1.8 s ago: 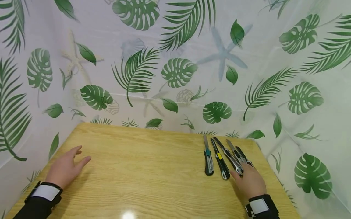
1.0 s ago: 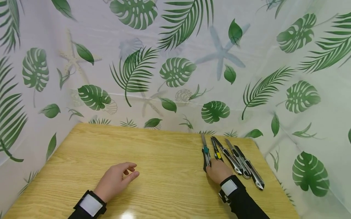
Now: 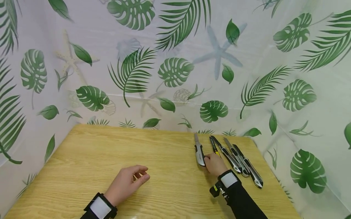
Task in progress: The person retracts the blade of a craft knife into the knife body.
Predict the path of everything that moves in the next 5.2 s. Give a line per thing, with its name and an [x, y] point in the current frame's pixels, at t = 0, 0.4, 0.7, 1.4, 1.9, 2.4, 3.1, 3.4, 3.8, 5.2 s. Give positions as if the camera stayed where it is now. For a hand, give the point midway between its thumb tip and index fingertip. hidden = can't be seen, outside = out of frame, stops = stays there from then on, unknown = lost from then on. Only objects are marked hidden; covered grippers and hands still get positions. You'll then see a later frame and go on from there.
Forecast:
teal and black craft knife: [199, 153] [160, 159] [155, 159] [172, 160] [175, 162] [174, 163] [173, 164] [171, 163] [170, 161] [167, 160]
left hand: [158, 166] [169, 154] [168, 154] [176, 162] [180, 170] [179, 170] [179, 169] [178, 167] [175, 164] [174, 162]
right hand: [206, 154] [172, 163] [164, 166] [175, 146] [179, 145] [177, 147] [175, 147] [174, 148] stops

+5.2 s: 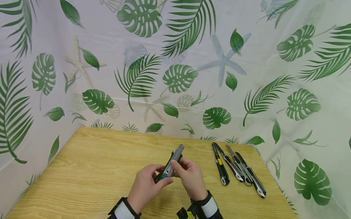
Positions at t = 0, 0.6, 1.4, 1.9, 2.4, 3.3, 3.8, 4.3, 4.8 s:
teal and black craft knife: [169, 165] [133, 149] [110, 146] [107, 153] stops
black craft knife with yellow slider: [221, 165] [221, 165] [221, 165] [221, 165] [219, 161] [156, 161] [173, 169] stops
left hand: [176, 167] [141, 158] [121, 154] [148, 158] [163, 168] [167, 162] [176, 171] [177, 175] [176, 174]
right hand: [176, 155] [176, 158] [182, 161] [222, 160] [222, 168] [165, 164] [176, 153] stops

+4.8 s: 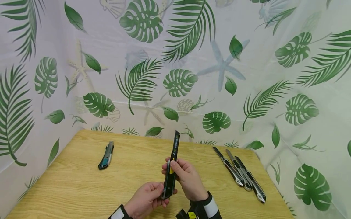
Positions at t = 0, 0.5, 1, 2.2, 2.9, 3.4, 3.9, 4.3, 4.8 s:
black craft knife with yellow slider: [171, 171] [168, 172] [166, 170] [168, 171] [162, 170] [134, 153] [132, 153] [132, 154] [130, 157]
left hand: [175, 178] [174, 177] [170, 175] [169, 172] [168, 174] [144, 160] [142, 160] [143, 161] [163, 166]
right hand: [174, 156] [170, 158] [169, 161] [173, 158] [171, 160] [173, 161] [173, 163] [181, 161] [221, 158]

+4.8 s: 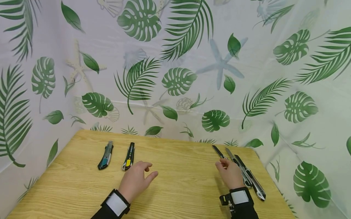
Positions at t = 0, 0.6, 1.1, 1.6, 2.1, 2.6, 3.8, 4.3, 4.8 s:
silver craft knife with dark ribbed grip: [222, 156] [224, 161] [224, 161] [192, 162] [165, 159] [170, 167] [172, 168] [172, 168] [170, 172]
left hand: [163, 165] [183, 193] [183, 193] [180, 181] [172, 173] [177, 177] [176, 179] stops
right hand: [220, 157] [229, 164] [230, 164] [199, 159] [168, 160] [174, 153] [176, 152] [175, 154] [174, 156]

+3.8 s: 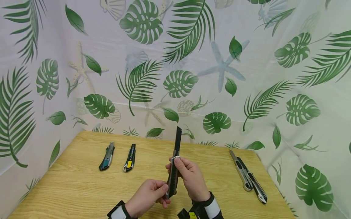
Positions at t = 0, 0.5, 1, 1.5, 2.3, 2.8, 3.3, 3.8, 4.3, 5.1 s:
silver craft knife with dark ribbed grip: [174, 171] [173, 171] [172, 174] [171, 173] [170, 172] [169, 170] [171, 168] [167, 166] [155, 157] [153, 161]
left hand: [177, 181] [177, 182] [176, 182] [175, 181] [175, 179] [174, 176] [174, 174] [173, 174] [163, 165] [166, 166]
right hand: [177, 154] [177, 156] [175, 158] [173, 160] [173, 160] [171, 162] [177, 156] [177, 158] [176, 161] [196, 163]

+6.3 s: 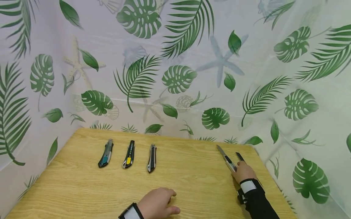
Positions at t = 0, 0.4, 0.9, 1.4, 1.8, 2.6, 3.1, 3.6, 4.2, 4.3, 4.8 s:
grey metal craft knife with black slider: [230, 164] [200, 165] [165, 155] [158, 157] [173, 165] [180, 168] [178, 167] [176, 167] [171, 165] [171, 165] [170, 162]
left hand: [184, 195] [182, 186] [176, 159] [169, 156] [178, 163] [183, 176] [182, 176] [180, 175] [178, 169] [177, 168] [175, 167]
right hand: [235, 164] [206, 164] [174, 157] [168, 160] [180, 147] [184, 146] [182, 147] [180, 147] [173, 152] stops

